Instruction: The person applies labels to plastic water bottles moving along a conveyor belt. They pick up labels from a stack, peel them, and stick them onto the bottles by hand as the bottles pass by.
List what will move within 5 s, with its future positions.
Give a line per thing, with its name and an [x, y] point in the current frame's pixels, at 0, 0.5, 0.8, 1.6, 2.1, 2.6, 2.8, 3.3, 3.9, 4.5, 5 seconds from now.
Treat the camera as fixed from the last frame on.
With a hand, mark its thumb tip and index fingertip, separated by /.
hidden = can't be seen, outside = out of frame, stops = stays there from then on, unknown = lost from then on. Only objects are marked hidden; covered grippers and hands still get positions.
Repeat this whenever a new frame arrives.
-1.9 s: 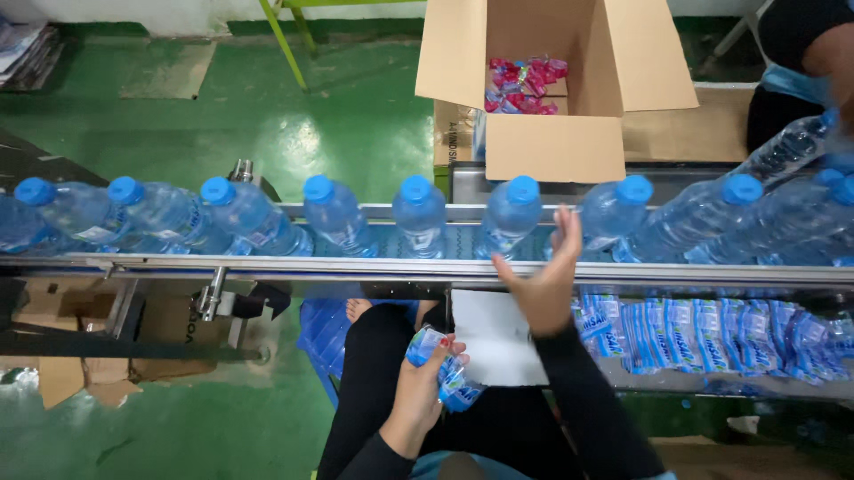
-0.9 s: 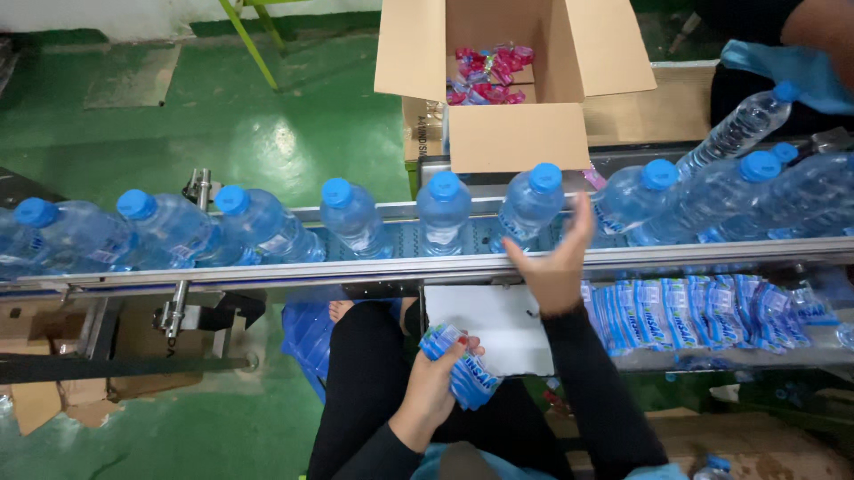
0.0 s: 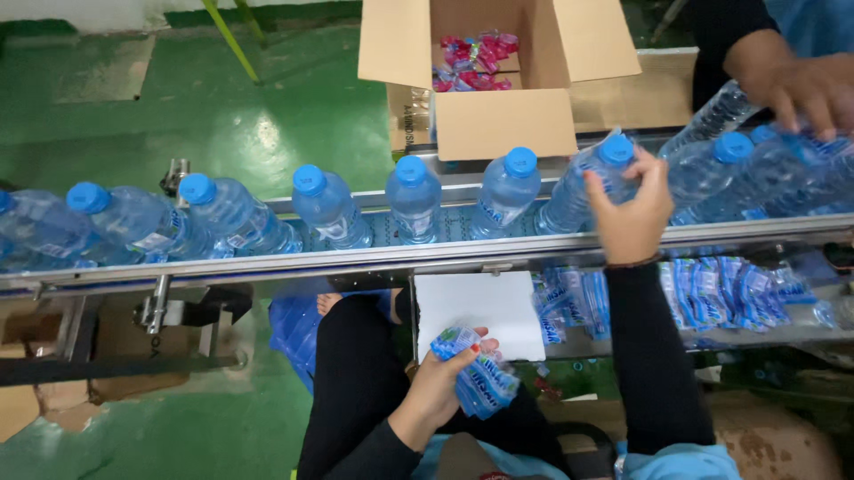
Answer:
handheld stack of blue labels: [476, 372] [443, 355] [458, 361] [446, 361] [451, 377] [443, 384] [440, 375] [427, 368] [421, 366] [383, 363] [394, 380]
water bottle with blue cap: hidden hidden hidden hidden hidden hidden hidden hidden [562, 201] [529, 190] [634, 387]
blue sleeve label: [603, 163] [499, 214] [499, 214] hidden hidden hidden hidden hidden hidden hidden hidden
blue sleeve label: hidden [465, 355] [570, 286] hidden hidden hidden hidden hidden hidden hidden hidden
blue sleeve label: hidden hidden hidden hidden [471, 378] [480, 365] [603, 225] [479, 212] hidden hidden hidden
left hand: [478, 345]/[486, 331] [458, 338]/[450, 334] [459, 343]/[464, 322] [463, 341]/[457, 340] [457, 354]/[454, 347] [446, 352]/[450, 342] [444, 352]/[450, 334] [424, 340]/[432, 332] [415, 340]/[424, 325] [380, 335]/[389, 325] [394, 351]/[400, 342]
right hand: [595, 174]/[627, 180] [467, 363]/[471, 335] [611, 273]/[595, 282] [462, 366]/[465, 353] [481, 367]/[482, 374] [502, 355]/[500, 363] [621, 245]/[603, 251] [476, 255]/[532, 219] [557, 205]/[553, 211] [494, 197]/[588, 172] [613, 388]/[675, 348]

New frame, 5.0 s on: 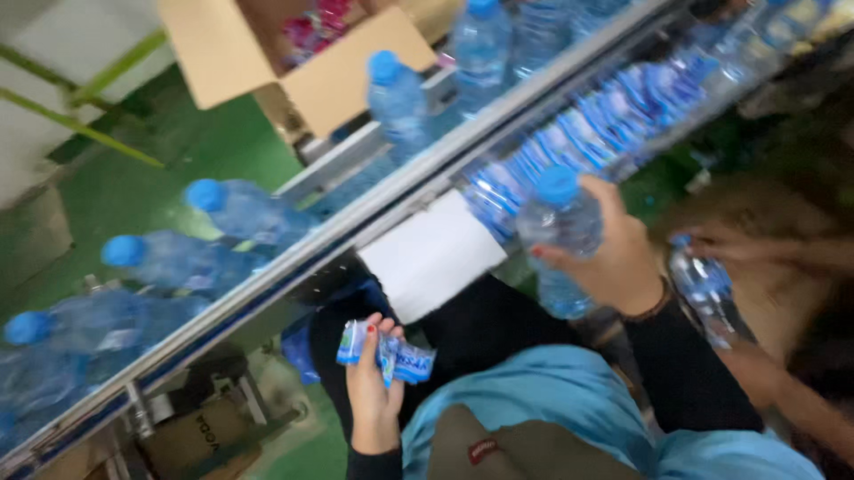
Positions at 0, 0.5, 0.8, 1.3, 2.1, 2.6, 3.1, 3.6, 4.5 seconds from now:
handheld stack of blue labels: [387, 353] [423, 340] [456, 334] [423, 328] [418, 322] [415, 320] [429, 326] [427, 333] [421, 336]
water bottle with blue cap: [560, 237] [739, 266] [729, 259] hidden hidden hidden hidden hidden hidden
blue sleeve label: hidden hidden hidden hidden [499, 61] [449, 103] hidden hidden hidden
blue sleeve label: hidden hidden hidden hidden hidden hidden outside [473, 66] hidden
left hand: [371, 330]/[376, 318] [414, 312]/[417, 303] [446, 308]/[453, 297] [423, 307]/[422, 304] unknown
right hand: [540, 249]/[580, 182] [742, 291]/[762, 258] [712, 274]/[751, 235] [442, 315]/[443, 312] [473, 48]/outside [439, 320]/[437, 314] outside [482, 162]/[528, 109] outside

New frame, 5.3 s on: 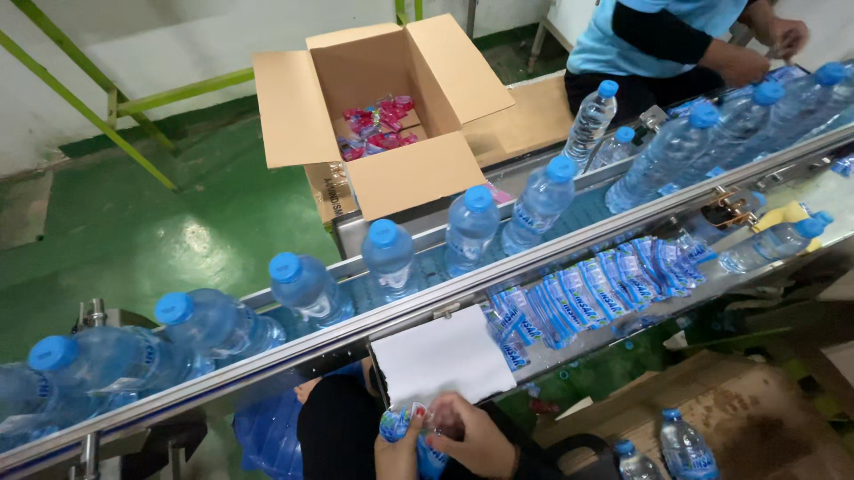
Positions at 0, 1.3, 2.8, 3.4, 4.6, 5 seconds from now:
handheld stack of blue labels: [414, 437] [412, 451] [402, 454] [408, 459] [385, 456] [386, 434]
blue sleeve label: hidden hidden [496, 231] [372, 275] hidden hidden
blue sleeve label: hidden hidden hidden [401, 440] [241, 361] [241, 361]
left hand: [421, 411]/[416, 409] [406, 418]/[411, 408] [399, 425]/[406, 414] [415, 427]/[406, 412] [388, 427]/[391, 419] [383, 407]/[389, 394]
right hand: [429, 436]/[435, 404] [544, 204]/[611, 163] [483, 243]/[539, 196] [447, 412]/[442, 408] [406, 306]/[442, 263] [429, 401]/[425, 391]

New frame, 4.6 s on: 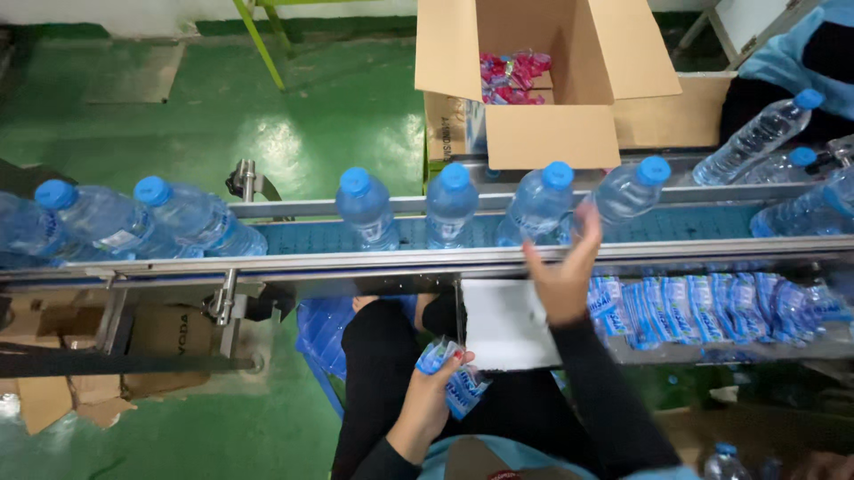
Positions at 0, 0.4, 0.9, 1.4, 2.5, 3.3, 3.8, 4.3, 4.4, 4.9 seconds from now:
handheld stack of blue labels: [452, 377] [456, 360] [440, 377] [404, 394] [491, 384] [481, 387] [483, 390] [476, 391] [477, 392] [465, 395]
blue sleeve label: hidden [484, 341] [514, 189] [455, 231] hidden hidden hidden hidden hidden hidden
small bunch of blue labels: hidden hidden hidden [615, 296] [617, 316] hidden hidden hidden hidden hidden
left hand: [462, 354]/[465, 349] [461, 336]/[466, 328] [446, 350]/[447, 343] [404, 367]/[408, 361] [491, 349]/[501, 351] [502, 379]/[480, 332] [489, 381]/[477, 343] [484, 371]/[483, 348] [480, 373]/[482, 353] [463, 372]/[462, 351]
right hand: [521, 251]/[574, 222] [506, 345]/[504, 335] [501, 203]/[540, 168] [599, 290]/[607, 273] [642, 342]/[631, 326] [495, 388]/[484, 368] [497, 392]/[491, 379] [494, 393]/[493, 384] [498, 389]/[496, 383] [498, 400]/[496, 401]

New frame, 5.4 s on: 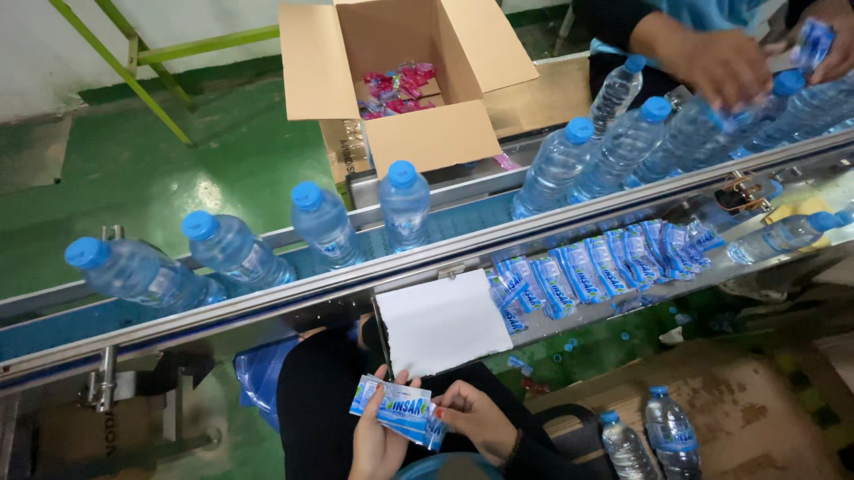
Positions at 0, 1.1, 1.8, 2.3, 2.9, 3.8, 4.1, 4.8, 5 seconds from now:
handheld stack of blue labels: [398, 409] [379, 408] [362, 408] [352, 380] [356, 400] [363, 385] [365, 396] [340, 404] [338, 409]
blue sleeve label: hidden [443, 405] [391, 196] [353, 244] [353, 244] hidden hidden hidden hidden
blue sleeve label: hidden hidden hidden [362, 377] [307, 221] [198, 279] [198, 279] hidden hidden
blue sleeve label: hidden hidden hidden hidden hidden [386, 379] [388, 354] [310, 254] [288, 258]
left hand: [380, 385]/[383, 369] [367, 388]/[375, 380] [357, 386]/[362, 380] [361, 358]/[361, 359] [354, 372]/[357, 376] [381, 368]/[370, 371] [368, 373]/[368, 364] [334, 384]/[338, 376] [336, 384]/[336, 379]
right hand: [436, 409]/[444, 407] [448, 386]/[450, 397] [375, 211]/[402, 183] [377, 380]/[381, 356] [349, 220]/[368, 206] [382, 379]/[382, 371] [404, 334]/[401, 335] [301, 265]/[334, 198] [361, 328]/[357, 288]

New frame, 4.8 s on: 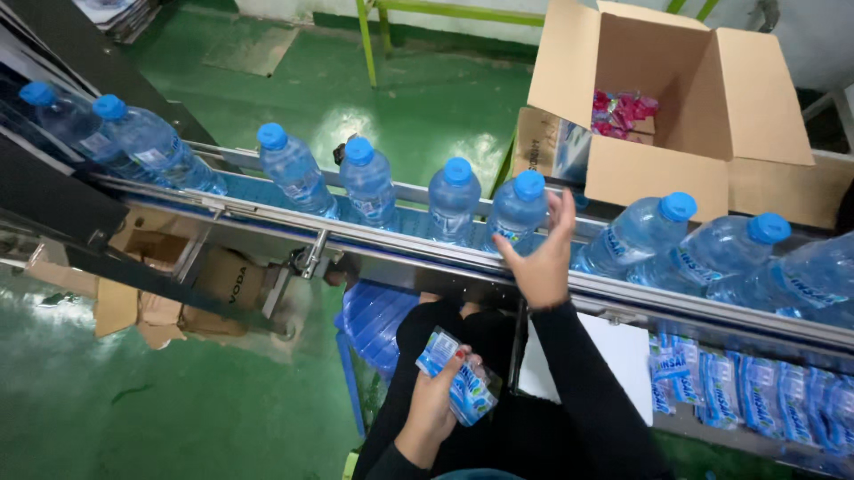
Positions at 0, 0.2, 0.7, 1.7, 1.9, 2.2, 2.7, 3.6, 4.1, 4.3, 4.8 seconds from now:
handheld stack of blue labels: [458, 375] [455, 378] [502, 387] [507, 374] [513, 374] [505, 374] [500, 379] [512, 386] [520, 388] [528, 402] [537, 413]
blue sleeve label: [510, 233] [489, 227] hidden hidden hidden hidden hidden hidden hidden hidden hidden
blue sleeve label: hidden hidden hidden hidden [534, 382] [784, 290] [645, 256] hidden hidden hidden hidden
blue sleeve label: hidden hidden hidden hidden hidden hidden hidden hidden hidden [551, 409] [663, 393]
left hand: [462, 354]/[465, 349] [464, 355]/[463, 351] [517, 372]/[514, 367] [522, 359]/[515, 350] [522, 359]/[524, 353] [515, 354]/[518, 344] [507, 354]/[512, 349] [522, 369]/[524, 362] [533, 371]/[531, 362] [546, 385]/[538, 376] [554, 397]/[548, 393]
right hand: [501, 239]/[568, 196] [521, 321]/[538, 285] [531, 391]/[532, 387] [610, 333]/[655, 308] [540, 380]/[540, 370] [774, 318]/[758, 326] [629, 261]/[726, 235] outside [812, 337]/outside [557, 408]/[574, 389] [685, 387]/[675, 388]

